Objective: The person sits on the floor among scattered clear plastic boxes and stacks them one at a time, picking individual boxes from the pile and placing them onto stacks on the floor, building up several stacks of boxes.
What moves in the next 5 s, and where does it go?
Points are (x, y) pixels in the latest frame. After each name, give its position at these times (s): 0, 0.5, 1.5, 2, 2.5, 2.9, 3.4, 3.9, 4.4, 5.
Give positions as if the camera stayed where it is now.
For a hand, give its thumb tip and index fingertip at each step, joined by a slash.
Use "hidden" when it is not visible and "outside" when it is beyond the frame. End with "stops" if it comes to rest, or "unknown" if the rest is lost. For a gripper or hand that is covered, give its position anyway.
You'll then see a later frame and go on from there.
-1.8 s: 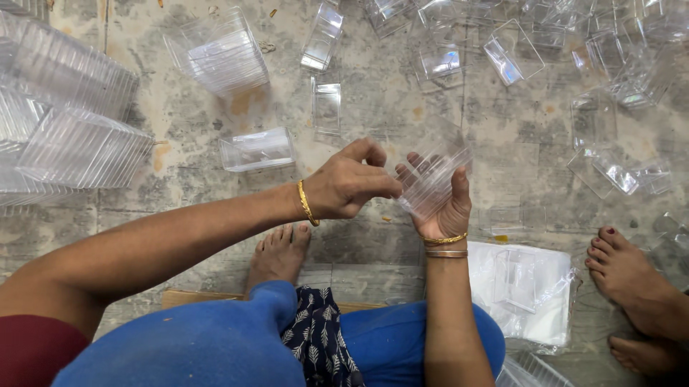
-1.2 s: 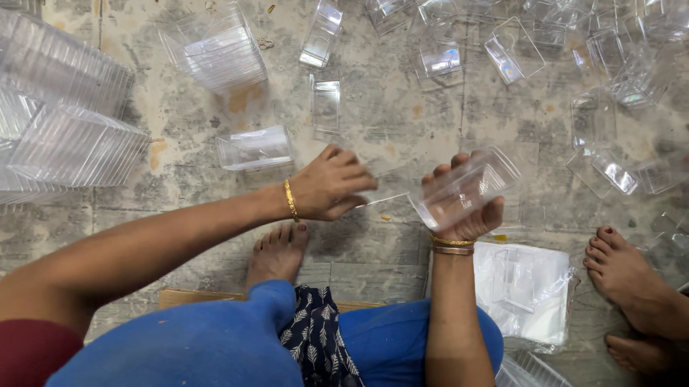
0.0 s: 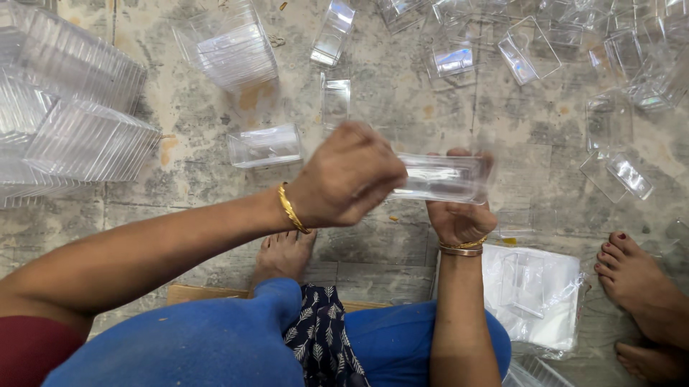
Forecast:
small stack of clear plastic boxes: (439, 178) (390, 186) (383, 116) (379, 185) (271, 118) (266, 123) hidden hidden hidden hidden
clear plastic box: hidden hidden hidden hidden (385, 186) (385, 186) (388, 183) (358, 207) (359, 204) (325, 191)
clear plastic box: (452, 61) (452, 61) (452, 61) (452, 61) (452, 61) (452, 61) (452, 61) (452, 61) (450, 94) hidden
clear plastic box: (530, 51) (530, 51) (530, 51) (530, 51) (530, 51) (530, 51) (530, 51) (530, 51) (530, 51) (418, 4)
left hand: (395, 183)/(394, 172) (385, 191)/(384, 182) (362, 164)/(363, 157) (371, 210)/(381, 196) (260, 151)/(272, 140) (258, 145)/(261, 133) (298, 173)/(298, 146) (334, 225)/(332, 212) (325, 225)/(320, 213) (288, 224)/(287, 209)
right hand: (451, 209)/(481, 154) (402, 195)/(414, 142) (418, 199)/(439, 156) (392, 209)/(408, 162) (384, 195)/(397, 151) (383, 190)/(391, 155) (397, 203)/(387, 162) (413, 151)/(432, 114) (432, 117)/(461, 79) (416, 39)/outside

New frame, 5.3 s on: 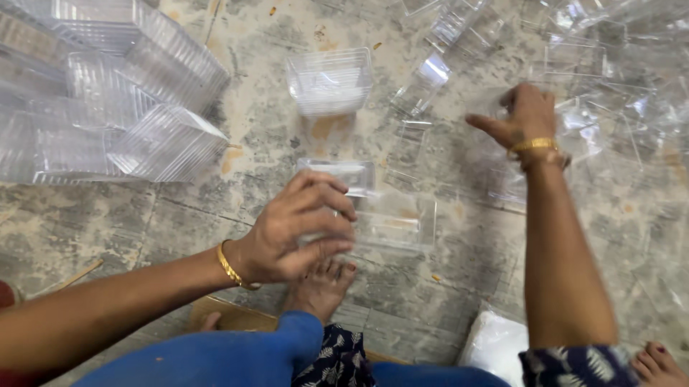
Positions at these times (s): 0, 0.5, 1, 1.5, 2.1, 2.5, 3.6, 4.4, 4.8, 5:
clear plastic box: (390, 223) (447, 221) (447, 223) (431, 229) (399, 234) (378, 231) (376, 300) (378, 294) (372, 290) (372, 291)
clear plastic box: (506, 118) (450, 282) (461, 246) (445, 248) hidden hidden hidden hidden hidden hidden
clear plastic box: (407, 148) (407, 148) (407, 148) (407, 148) (407, 148) (407, 148) (407, 148) (407, 148) (449, 123) hidden
clear plastic box: hidden (613, 151) (613, 151) (613, 151) (613, 151) (604, 109) (333, 165) (337, 164) hidden hidden
left hand: (346, 247)/(346, 237) (412, 241)/(413, 229) (415, 248)/(417, 234) (409, 254)/(418, 239) (373, 261)/(376, 251) (346, 255)/(352, 247) (346, 308)/(358, 308) (349, 306)/(358, 302) (342, 305)/(353, 299) (341, 305)/(352, 298)
right hand: (473, 119)/(510, 100) (475, 285)/(466, 226) (480, 246)/(483, 211) (440, 252)/(467, 216) (532, 169)/(566, 157) (562, 105)/(606, 110) (349, 191)/(347, 157) (395, 147)/(424, 123) (433, 115)/(442, 104) (416, 80)/(429, 54)

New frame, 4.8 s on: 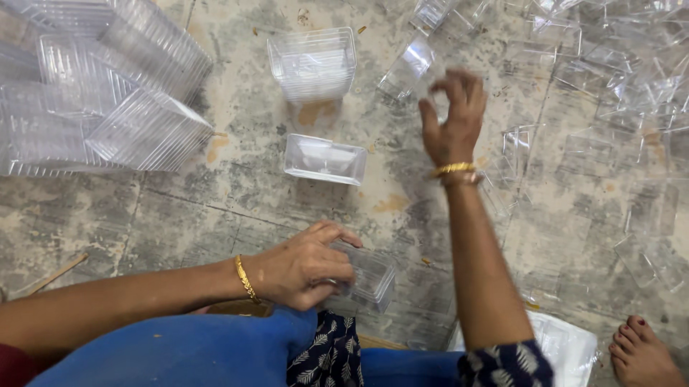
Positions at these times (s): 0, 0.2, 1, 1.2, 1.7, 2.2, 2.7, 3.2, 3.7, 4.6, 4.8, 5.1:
clear plastic box: (363, 275) (363, 276) (395, 192) (401, 220) (401, 233) (390, 214) (393, 187) (404, 222) (413, 247) (374, 241) stops
clear plastic box: (407, 70) (410, 60) (438, 220) (418, 250) (413, 249) hidden hidden hidden hidden hidden hidden hidden
clear plastic box: hidden hidden hidden hidden (463, 236) (451, 228) (482, 232) (416, 247) hidden hidden hidden hidden
left hand: (333, 291)/(344, 285) (332, 291)/(343, 284) (360, 229)/(364, 212) (378, 247)/(387, 234) (384, 259)/(395, 241) (369, 245)/(388, 232) (381, 225)/(382, 205) (387, 259)/(386, 240) (393, 269)/(408, 228) (357, 221)/(372, 185) (314, 171)/(327, 122) (321, 169)/(315, 110)
right hand: (420, 101)/(429, 90) (402, 67)/(414, 39) (424, 234)/(440, 216) (414, 262)/(444, 223) (400, 265)/(433, 204) (437, 245)/(438, 204) (459, 245)/(486, 203) (385, 266)/(393, 249) (440, 287)/(413, 210) (469, 213)/(504, 194) (472, 209)/(506, 194) (444, 199)/(474, 177)

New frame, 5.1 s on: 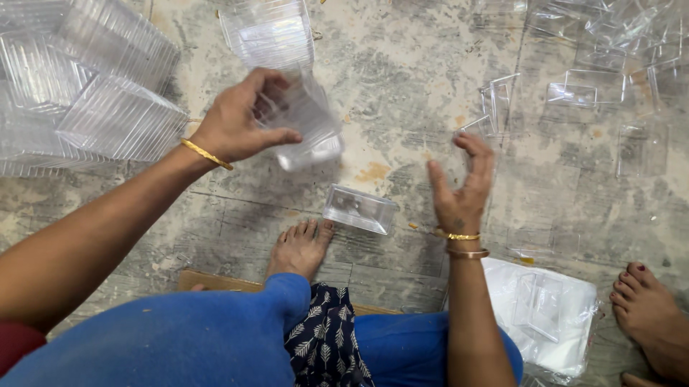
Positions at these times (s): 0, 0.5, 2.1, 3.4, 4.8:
stack of nested clear plastic boxes: (301, 121) (319, 128) (396, 144) (394, 179) (299, 98)
left hand: (299, 145)/(286, 86) (317, 166)/(317, 95) (286, 39)/(279, 3) (342, 143)/(341, 135) (291, 133)/(299, 109)
right hand: (426, 163)/(454, 136) (323, 163)/(340, 85) (396, 175)/(434, 182) (440, 152)/(424, 132) (531, 116)/(543, 119)

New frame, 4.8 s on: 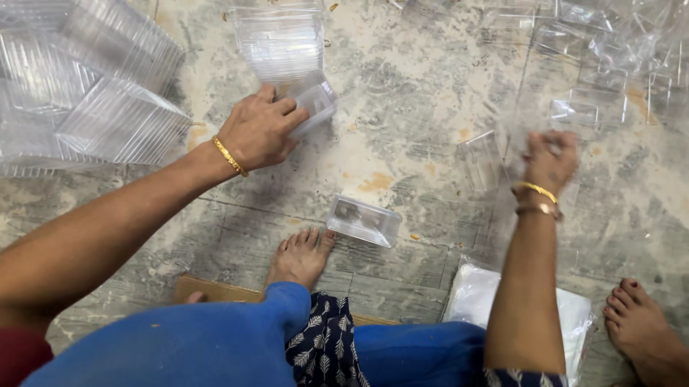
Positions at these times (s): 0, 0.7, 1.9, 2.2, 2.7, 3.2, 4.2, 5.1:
stack of nested clear plastic boxes: (305, 105) (309, 112) (392, 185) (436, 169) (428, 171) (392, 174) (201, 192) (121, 166)
clear plastic box: (364, 220) (364, 220) (364, 220) (364, 220) (364, 220) (364, 220) (364, 220) (363, 199)
clear plastic box: (484, 159) (447, 166) hidden hidden hidden hidden hidden hidden
clear plastic box: (318, 157) (318, 157) (318, 157) (318, 157) (338, 124) (378, 167) hidden hidden
left hand: (293, 138)/(303, 115) (305, 141)/(299, 102) (368, 232)/(372, 194) (367, 138)/(356, 83) (323, 136)/(323, 125) (353, 197)/(385, 147) (241, 190)/(253, 145) (328, 226)/(335, 148)
right hand: (532, 130)/(543, 134) (444, 178)/(469, 165) (404, 228)/(440, 161) (442, 205)/(461, 158) (436, 205)/(472, 155) (417, 213)/(450, 160) (235, 205)/(251, 164) (364, 217)/(368, 176)

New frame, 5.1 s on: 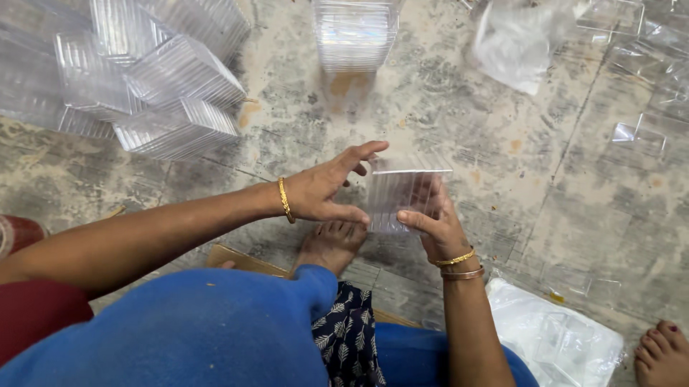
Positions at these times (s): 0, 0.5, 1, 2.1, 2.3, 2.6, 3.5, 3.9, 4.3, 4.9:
crumpled clear plastic bag: (519, 43) (519, 43) (519, 43) (519, 43) (519, 43) (521, 73) (374, 255) stops
clear plastic box: hidden hidden hidden hidden hidden hidden hidden outside (565, 146) (508, 192)
left hand: (364, 218)/(384, 142) (371, 198)/(401, 139) (378, 206)/(399, 141) (337, 161)/(345, 113) (333, 169)/(342, 124) (323, 158)/(327, 118) (331, 166)/(339, 133) (282, 145)/(286, 112) (348, 140)/(360, 110) (471, 118)/(445, 110)
right hand: (400, 216)/(409, 175) (401, 224)/(425, 173) (405, 222)/(427, 170) (472, 88)/(484, 69) (466, 92)/(485, 67) (504, 129)/(515, 124) (507, 244)/(509, 215) (688, 56)/outside (502, 144)/(528, 123) (512, 188)/(554, 157)

